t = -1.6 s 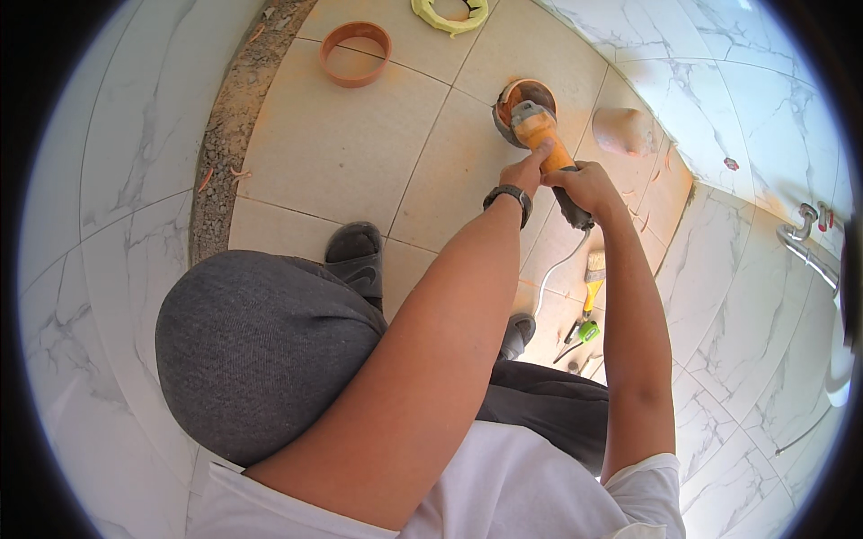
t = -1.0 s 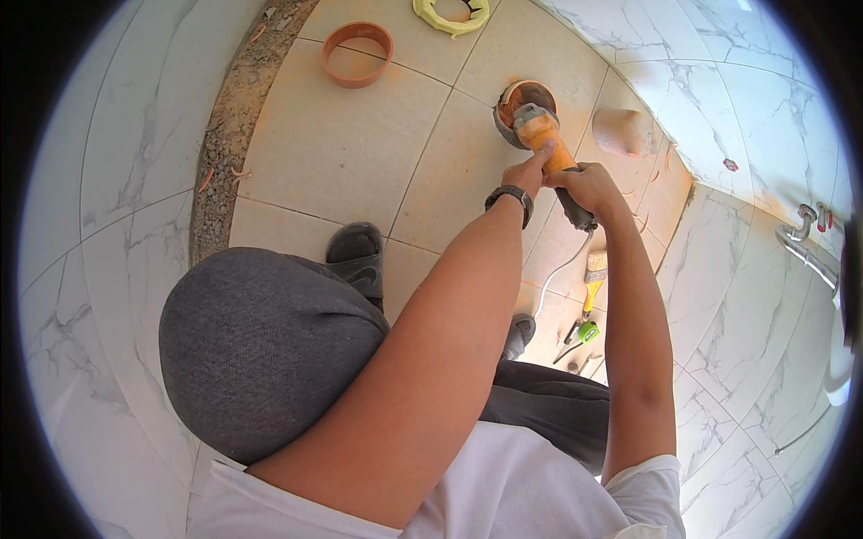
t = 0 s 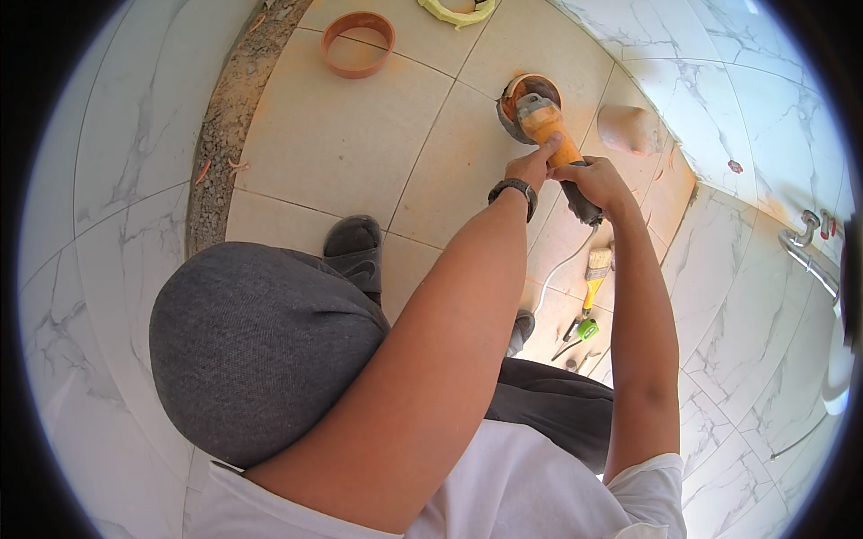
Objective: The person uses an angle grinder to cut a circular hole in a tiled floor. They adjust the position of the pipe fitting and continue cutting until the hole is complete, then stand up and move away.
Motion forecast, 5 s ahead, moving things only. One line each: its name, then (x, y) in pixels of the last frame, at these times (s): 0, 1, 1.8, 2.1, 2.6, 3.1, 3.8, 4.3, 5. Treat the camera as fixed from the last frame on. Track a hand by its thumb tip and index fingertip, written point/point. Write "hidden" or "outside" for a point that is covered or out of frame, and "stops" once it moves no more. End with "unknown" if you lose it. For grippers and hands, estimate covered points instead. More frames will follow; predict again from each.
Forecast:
left hand: (558, 137)/(548, 160) (556, 138)/(555, 156) (559, 145)/(553, 162) (567, 144)/(562, 159) (571, 144)/(562, 170) (567, 133)/(556, 155) (564, 135)/(558, 152) (562, 133)/(560, 149) (565, 135)/(566, 145)
right hand: (556, 176)/(568, 180) (553, 177)/(575, 185) (558, 184)/(572, 185) (559, 184)/(578, 186) (566, 183)/(581, 183) (562, 170)/(580, 171) (562, 171)/(584, 169) stops

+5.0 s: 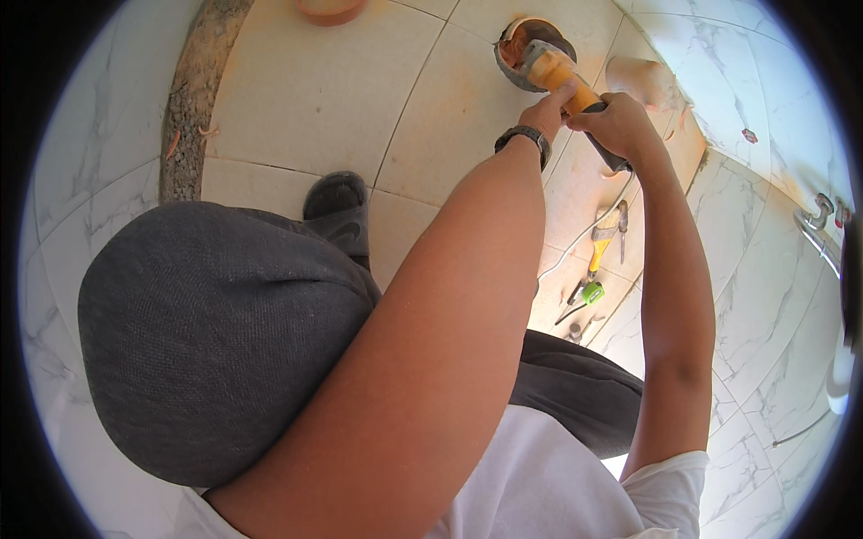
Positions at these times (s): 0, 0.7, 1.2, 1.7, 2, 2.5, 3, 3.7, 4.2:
orange angle grinder: (569, 88) (513, 103) (523, 88) stops
left hand: (571, 83)/(572, 96) (502, 82)/(505, 93) (502, 65)/(507, 78) (508, 71)/(512, 84) (509, 72)/(509, 83) (508, 68)/(511, 83) (503, 67)/(507, 83) stops
right hand: (569, 126)/(596, 122) (506, 135)/(531, 131) (509, 130)/(530, 122) (514, 132)/(531, 124) (515, 135)/(531, 127) (512, 129)/(530, 121) (514, 131)/(529, 122) stops

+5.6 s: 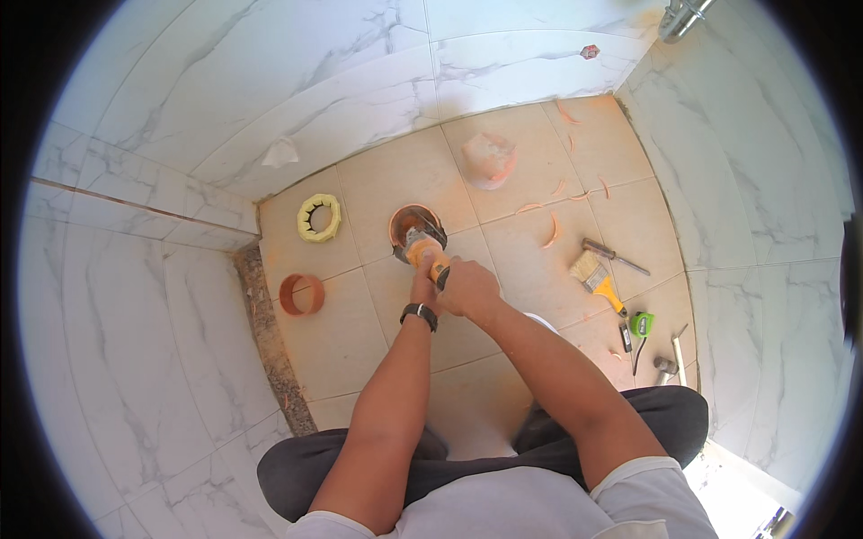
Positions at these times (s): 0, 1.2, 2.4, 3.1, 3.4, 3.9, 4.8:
orange angle grinder: (431, 260) (610, 203) (647, 208) stops
short orange PVC pipe ring: (302, 294) (302, 294) (302, 294) (414, 243) (419, 234) (422, 237) (414, 239)
left hand: (427, 250)/(442, 251) (550, 181)/(527, 187) (306, 334)/(277, 291) (419, 272)/(410, 218) (425, 264)/(418, 213) (432, 266)/(425, 216) (396, 246)/(392, 244)
right hand: (442, 294)/(458, 274) (612, 244)/(611, 239) (611, 237)/(618, 232) (501, 301)/(503, 285) (504, 295)/(507, 280) (491, 287)/(495, 270) (435, 251)/(442, 251)

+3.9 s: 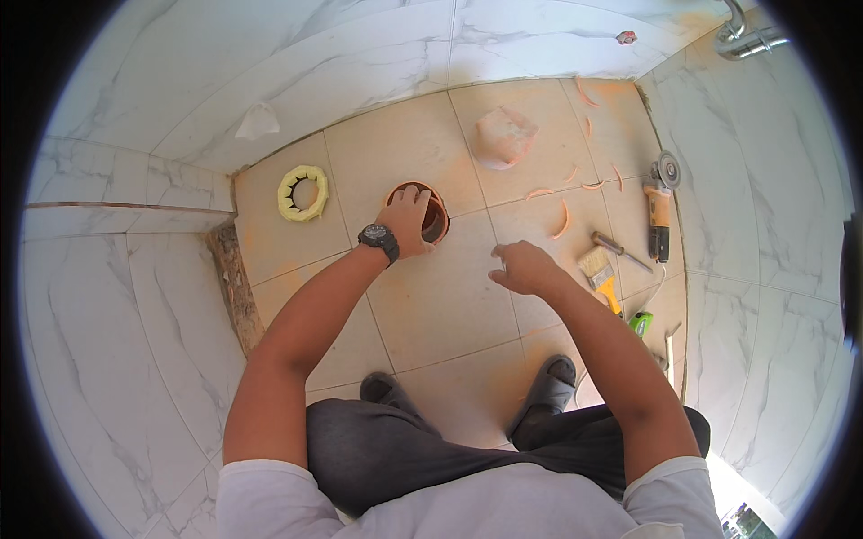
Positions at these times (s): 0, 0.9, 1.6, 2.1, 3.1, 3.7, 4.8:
left hand: (429, 250)/(424, 192) (390, 226)/(385, 222) (395, 234)/(396, 211) (397, 230)/(396, 208) (414, 247)/(413, 192) (411, 252)/(412, 192) (371, 216)/(358, 203)
right hand: (494, 276)/(498, 256) (434, 232)/(440, 232) (439, 232)/(449, 240) (440, 226)/(448, 233) (452, 246)/(453, 246) (445, 251)/(449, 250) (452, 229)/(467, 239)

